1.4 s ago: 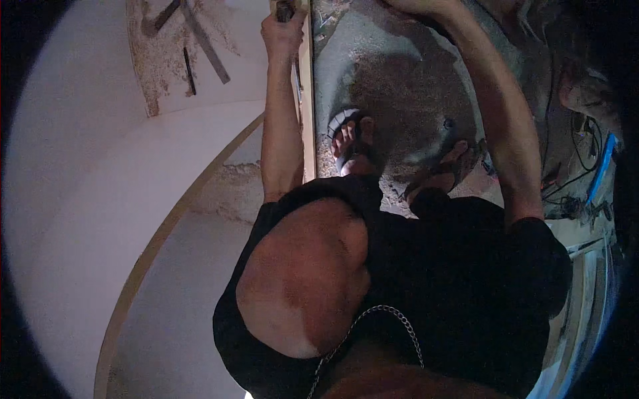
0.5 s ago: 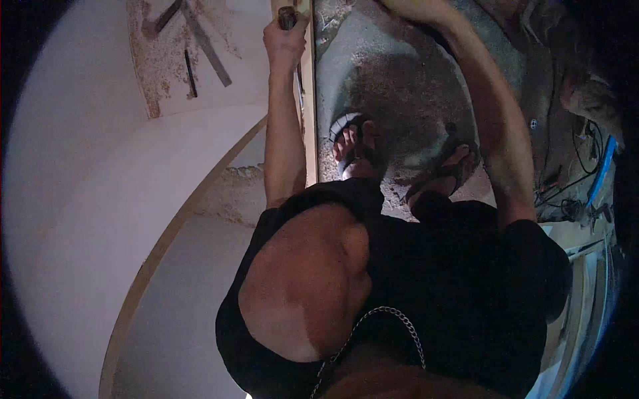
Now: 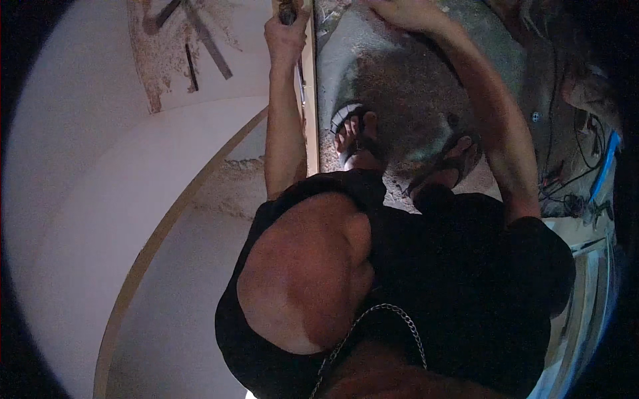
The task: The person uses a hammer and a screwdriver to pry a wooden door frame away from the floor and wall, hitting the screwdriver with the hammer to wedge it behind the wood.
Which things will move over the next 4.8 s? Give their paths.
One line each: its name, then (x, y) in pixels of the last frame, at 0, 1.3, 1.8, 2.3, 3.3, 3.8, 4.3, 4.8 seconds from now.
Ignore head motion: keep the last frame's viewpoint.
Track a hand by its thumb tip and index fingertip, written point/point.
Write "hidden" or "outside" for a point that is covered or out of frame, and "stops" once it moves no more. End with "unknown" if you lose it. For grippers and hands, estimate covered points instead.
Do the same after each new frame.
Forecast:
screwdriver with black and orange handle: (288, 13) (289, 16) (287, 20) (289, 20) (288, 26) (279, 38) (274, 135) (257, 191)
claw hammer with yellow and black handle: (404, 17) (423, 20) (411, 21) (409, 26) (399, 19) (433, 30) (419, 20) (415, 14)
left hand: (311, 11)/(301, 24) (311, 11)/(303, 25) (312, 14)/(303, 27) (312, 16)/(302, 27) (306, 22)/(297, 33) (299, 28)/(291, 43) (279, 112)/(279, 123) (243, 207)/(252, 203)
right hand: outside outside outside outside outside outside outside (403, 15)/(412, 2)

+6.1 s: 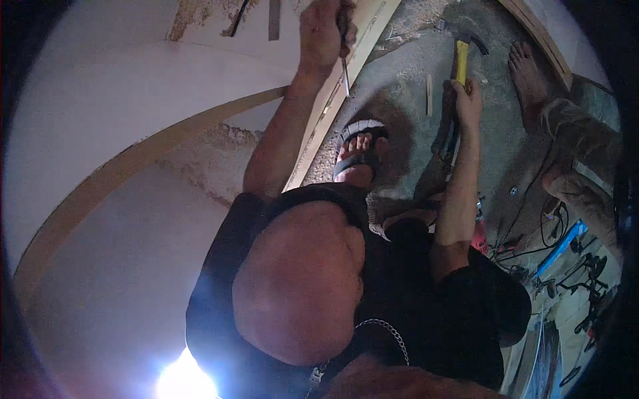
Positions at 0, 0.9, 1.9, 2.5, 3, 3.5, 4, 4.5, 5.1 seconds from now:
screwdriver with black and orange handle: (342, 45) (295, 122) (276, 141) (274, 137) (296, 155) (280, 165) (286, 155) (292, 153) (289, 158)
claw hammer with yellow and black handle: (460, 85) (461, 85) (533, 36) (435, 99) (467, 157) (442, 177) (426, 144) (399, 131) (279, 227)
left hand: outside/(349, 16) (251, 137)/(270, 120) (246, 145)/(254, 141) (265, 141)/(262, 135) (275, 160)/(278, 163) (248, 185)/(264, 167) (255, 178)/(274, 161) (271, 154)/(282, 153) (272, 157)/(282, 158)
right hand: (451, 79)/(457, 79) (453, 83)/(456, 84) (534, 51)/(532, 36) (443, 110)/(430, 104) (470, 169)/(466, 161) (443, 196)/(440, 181) (433, 162)/(425, 145) (407, 154)/(400, 129) (317, 226)/(278, 234)

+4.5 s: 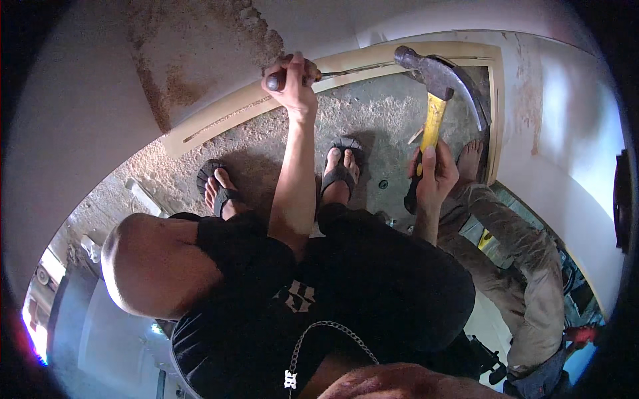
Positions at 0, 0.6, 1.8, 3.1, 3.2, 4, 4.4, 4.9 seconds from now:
screwdriver with black and orange handle: (312, 76) (292, 78) (301, 80) (317, 79) (316, 78) (322, 76) stops
claw hammer with yellow and black handle: (430, 130) (264, 135) (268, 141) (292, 144) (289, 145) (280, 137) (306, 118) (369, 140)
left hand: (293, 59)/(299, 68) (279, 63)/(281, 73) (289, 69)/(291, 79) (307, 67)/(313, 78) (307, 66)/(313, 77) (313, 66)/(317, 73) (321, 68)/(324, 71) (312, 67)/(316, 74)
right hand: (429, 147)/(426, 129) (320, 157)/(272, 139) (309, 163)/(268, 137) (322, 178)/(286, 135) (319, 179)/(280, 139) (325, 160)/(283, 134) (335, 140)/(304, 113) (391, 173)/(393, 141)

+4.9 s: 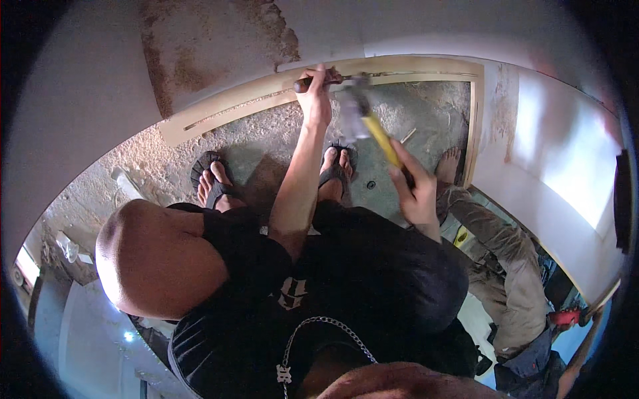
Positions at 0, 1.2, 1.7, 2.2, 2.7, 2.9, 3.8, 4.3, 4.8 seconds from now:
screwdriver with black and orange handle: (333, 80) (282, 61) (301, 79) (303, 56) (330, 71) stops
claw hammer with yellow and black handle: (381, 140) (408, 154) (408, 154) (408, 154) (408, 154) (402, 148) (418, 128) (429, 70) (324, 103)
left hand: (325, 70)/(327, 77) (330, 61)/(327, 53) (344, 82)/(338, 73) (331, 29)/(318, 41) (279, 51)/(309, 52) (276, 67)/(299, 65) (285, 78)/(303, 77) (309, 63)/(312, 78) (318, 54)/(317, 67)
right hand: (397, 170)/(401, 142) (395, 102)/(403, 99) (380, 84)/(384, 84) (367, 62)/(375, 65) (394, 142)/(403, 142) (384, 146)/(395, 146) (407, 146)/(404, 146) (405, 148)/(405, 123) (338, 139)/(318, 99)

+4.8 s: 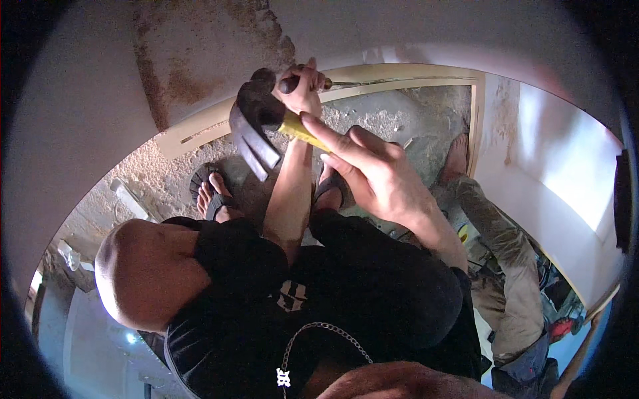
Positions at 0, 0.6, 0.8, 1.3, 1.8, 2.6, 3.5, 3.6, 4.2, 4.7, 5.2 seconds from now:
claw hammer with yellow and black handle: (315, 138) (218, 139) (256, 133) (247, 132) (232, 131) (214, 149) (224, 171) (239, 146) (218, 144) (198, 159) (205, 156)
left hand: (310, 62)/(309, 76) (326, 59)/(328, 74) (328, 59)/(325, 73) (321, 64)/(318, 78) (311, 77)/(311, 85) (315, 76)/(313, 87) (313, 77)/(315, 87) (314, 79)/(317, 90) (314, 77)/(318, 89) (312, 77)/(320, 87) (310, 77)/(313, 86)
right hand: (333, 158)/(310, 120) (351, 150)/(320, 112) (342, 142)/(304, 110) (320, 151)/(272, 122) (318, 154)/(277, 128) (307, 166)/(266, 142) (306, 173)/(276, 150) (315, 163)/(286, 138) (319, 163)/(292, 141) (316, 165)/(284, 142) (309, 168)/(278, 144)

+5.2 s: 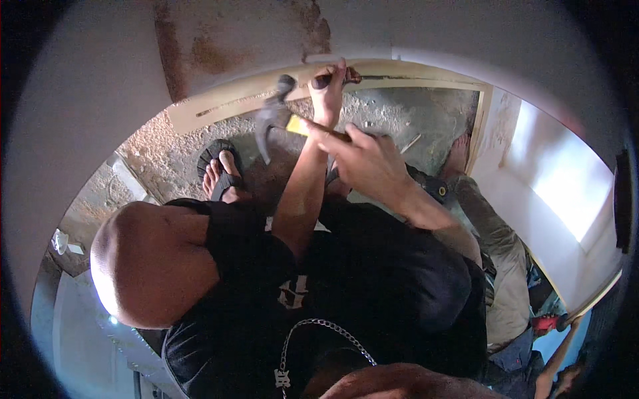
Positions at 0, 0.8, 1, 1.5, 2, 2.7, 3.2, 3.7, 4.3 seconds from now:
screwdriver with black and orange handle: (351, 77) (354, 77) (352, 76) (356, 80) (362, 76) (367, 82) (389, 111) (353, 100) (321, 97)
claw hammer with yellow and black handle: (321, 134) (344, 133) (313, 148) (350, 117) (352, 128) (362, 140) (430, 188) (397, 164) (401, 161)
left hand: (342, 64)/(343, 73) (347, 64)/(354, 74) (345, 63)/(348, 75) (352, 66)/(356, 72) (359, 68)/(359, 73) (364, 70)/(361, 78) (360, 64)/(363, 71) (370, 51)/(363, 51) (316, 44)/(314, 46)
right hand: (337, 155)/(310, 128) (341, 155)/(322, 126) (336, 161)/(311, 133) (353, 142)/(335, 107) (351, 152)/(333, 121) (367, 150)/(358, 122) (422, 186)/(420, 179) (395, 162)/(389, 157) (418, 112)/(425, 109)

